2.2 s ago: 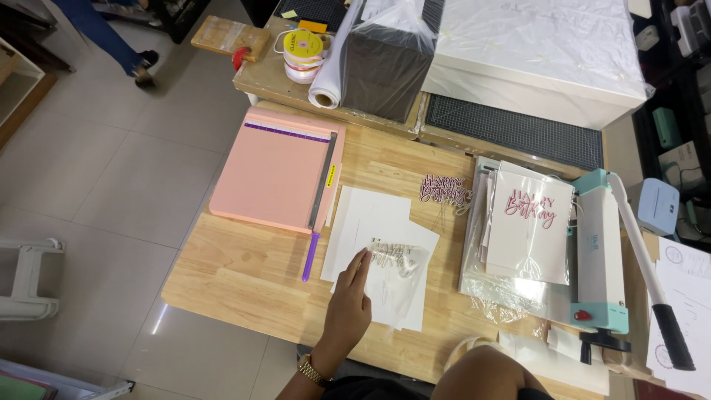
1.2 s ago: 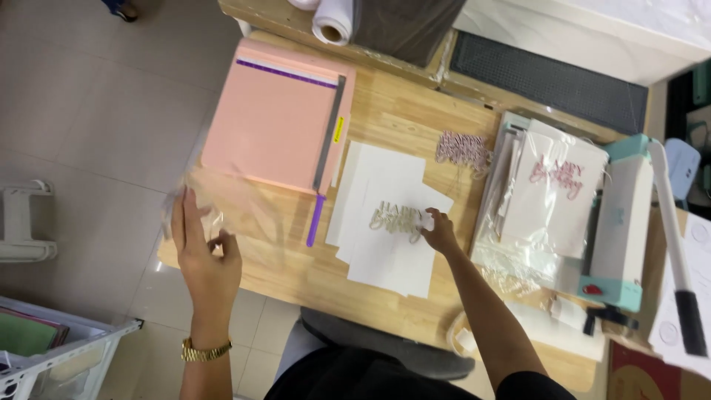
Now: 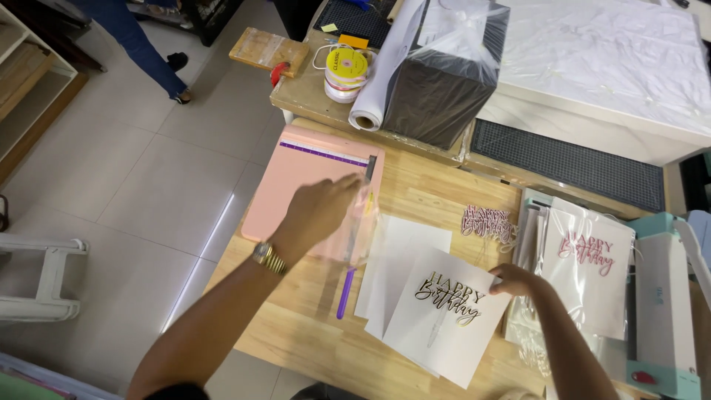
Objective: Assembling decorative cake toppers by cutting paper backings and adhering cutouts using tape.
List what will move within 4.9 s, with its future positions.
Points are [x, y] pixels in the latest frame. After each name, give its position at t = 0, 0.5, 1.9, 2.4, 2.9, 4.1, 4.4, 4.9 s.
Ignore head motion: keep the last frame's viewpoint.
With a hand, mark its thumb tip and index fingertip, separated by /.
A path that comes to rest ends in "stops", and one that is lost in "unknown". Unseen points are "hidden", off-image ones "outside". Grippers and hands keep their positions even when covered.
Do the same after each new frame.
clear plastic sleeve: [342, 231] [351, 182] [411, 280] [406, 284] [396, 283] [409, 279] [406, 285] [409, 287]
white card with gold Happy Birthday topper: [444, 314] [600, 322] [496, 373] [476, 372] [456, 370] [464, 363] [461, 364] [458, 366]
left hand: [339, 202]/[360, 186] [381, 173]/[389, 145] [421, 332]/[434, 321] [402, 328]/[420, 317] [392, 335]/[402, 329] [419, 360]/[435, 338] [416, 336]/[421, 316] [408, 338]/[384, 317]
right hand: [489, 290]/[490, 276] [640, 364]/[641, 331] outside unknown

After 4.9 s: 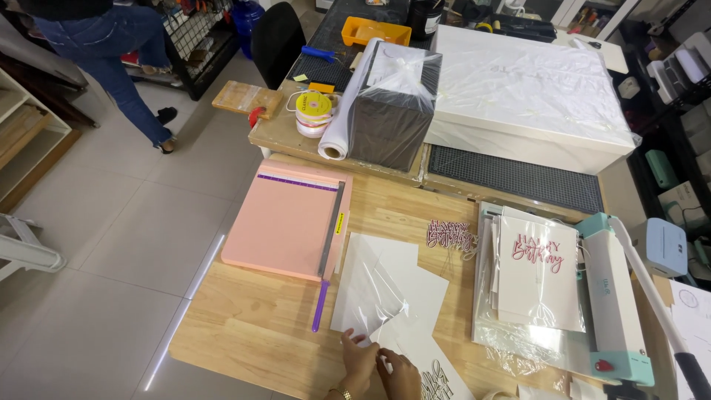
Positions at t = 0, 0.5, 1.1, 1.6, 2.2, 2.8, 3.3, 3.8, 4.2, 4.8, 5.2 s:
clear plastic sleeve: [377, 298] [390, 314] [417, 297] [420, 342] [432, 352] [428, 355] [423, 347] [420, 380] [421, 369] [423, 366] [421, 372]
white card with gold Happy Birthday topper: [422, 364] [413, 361] [428, 353] [423, 386] [431, 376] [428, 374] [423, 357] [420, 391] [421, 382] stops
left hand: [376, 345]/[354, 329] [368, 324]/[368, 316] [357, 269]/[357, 263] [363, 303]/[366, 300] [392, 358]/[365, 317] [384, 346]/[361, 316] [377, 352]/[372, 345] [380, 393]/[373, 370] outside/[376, 374] outside/[371, 394] outside
right hand: [378, 358]/[379, 352] [412, 329]/[422, 316] [488, 268]/[462, 267] [480, 302]/[470, 307] [503, 356]/[490, 361] [488, 366]/[508, 330] [484, 356]/[488, 340] [476, 396]/[479, 373] outside/[485, 377] outside unknown

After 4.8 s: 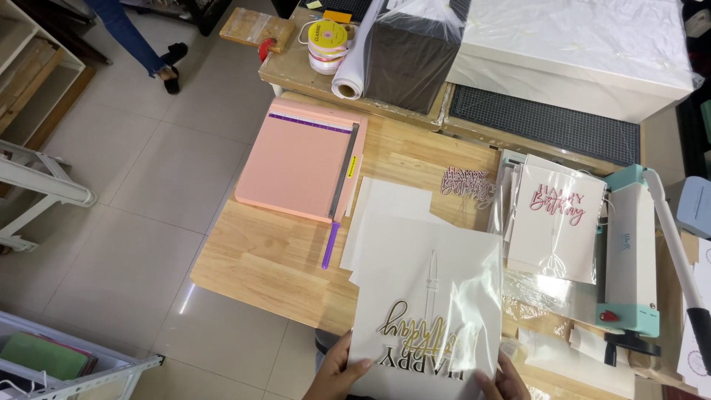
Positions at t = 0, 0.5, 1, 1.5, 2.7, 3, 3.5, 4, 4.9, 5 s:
clear plastic sleeve: [428, 306] [425, 310] [420, 318] [408, 322] [423, 339] [429, 341] [426, 340] [416, 335] [418, 343] [418, 343]
white card with gold Happy Birthday topper: [427, 311] [424, 315] [420, 323] [408, 322] [423, 339] [429, 341] [426, 340] [416, 335] [418, 343] [418, 343]
left hand: [371, 359]/[376, 326] [366, 390]/[367, 350] [369, 384]/[366, 357] [375, 366]/[353, 328] [388, 377]/[384, 333] [380, 345]/[384, 344] [379, 334]/[381, 332] stops

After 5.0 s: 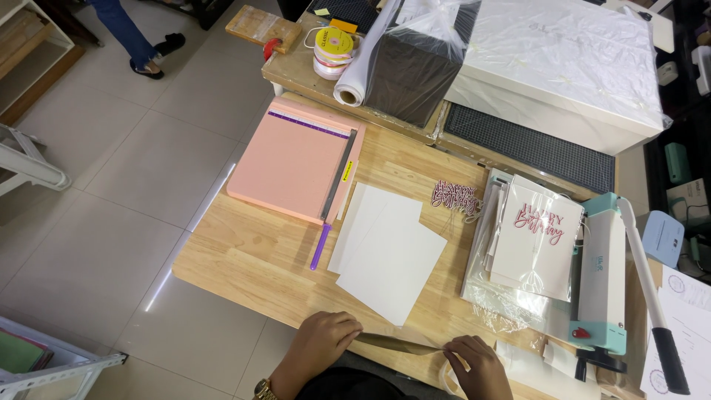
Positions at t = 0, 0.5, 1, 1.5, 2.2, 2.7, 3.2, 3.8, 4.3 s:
clear plastic sleeve: [400, 344] [401, 340] [415, 306] [411, 273] [391, 299] [390, 305] [382, 303] stops
white card with gold Happy Birthday topper: [400, 344] [401, 340] [415, 306] [411, 273] [391, 299] [386, 307] [381, 304] stops
left hand: [359, 331]/[360, 332] [358, 331]/[360, 329] [376, 289]/[381, 280] [361, 253]/[365, 253] [341, 268]/[343, 275] [368, 243]/[370, 247] [364, 257]/[374, 240] [360, 261]/[372, 246] [360, 259]/[371, 251]
right hand: [447, 351]/[445, 349] [451, 353]/[449, 351] [482, 331]/[480, 320] [469, 298]/[467, 296] [451, 324]/[450, 318] [437, 268]/[437, 267] [428, 275]/[424, 256] [429, 280]/[421, 266] [427, 274]/[419, 266]

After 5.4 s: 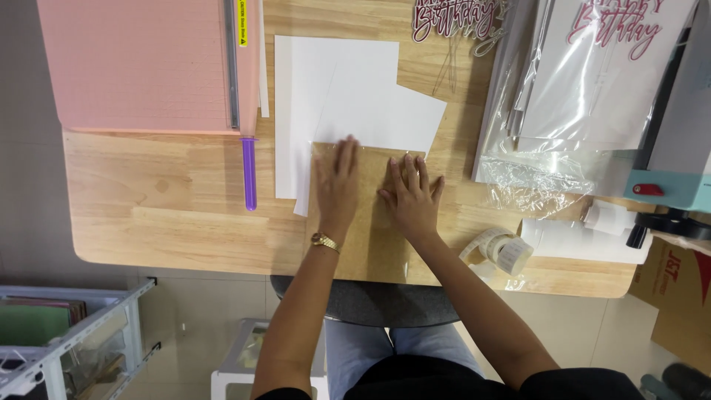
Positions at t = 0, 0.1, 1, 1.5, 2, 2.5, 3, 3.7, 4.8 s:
clear plastic sleeve: [369, 213] [366, 213] [363, 213] [363, 215] [361, 217] [358, 214] [354, 212] [363, 211] [361, 211]
white card with gold Happy Birthday topper: [367, 213] [364, 213] [363, 213] [363, 215] [361, 217] [356, 213] [352, 211] [363, 211] [361, 211]
left hand: [348, 176]/[356, 146] [363, 176]/[369, 146] [365, 180]/[350, 147] [366, 180]/[335, 144] [349, 181]/[323, 145] [307, 227]/[292, 211] [302, 198]/[302, 173] [367, 181]/[368, 145] [374, 180]/[372, 148]
right hand: [380, 193]/[391, 162] [380, 193]/[391, 162] [371, 181]/[376, 156] [370, 180]/[391, 152] [369, 180]/[390, 152] [370, 180]/[392, 151] [368, 179]/[392, 152] [372, 177]/[392, 153] [537, 283]/[552, 273]

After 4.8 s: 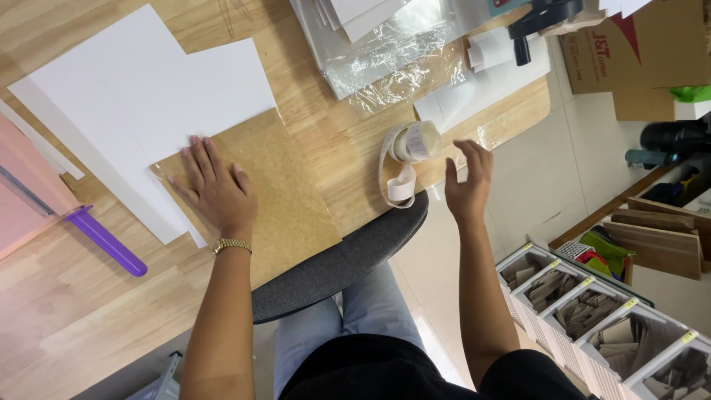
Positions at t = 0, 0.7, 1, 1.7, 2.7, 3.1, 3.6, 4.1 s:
roll of white sticker labels: [414, 143] [412, 143] [415, 138] [411, 136] [405, 142] [403, 143] [401, 131] [400, 137]
right hand: [447, 161]/[452, 145] [372, 176]/[380, 143] [378, 183]/[375, 158] [385, 176]/[387, 150] [354, 156]/[349, 158] [333, 155]/[333, 159] [337, 152]/[336, 155] [339, 156]/[335, 158]

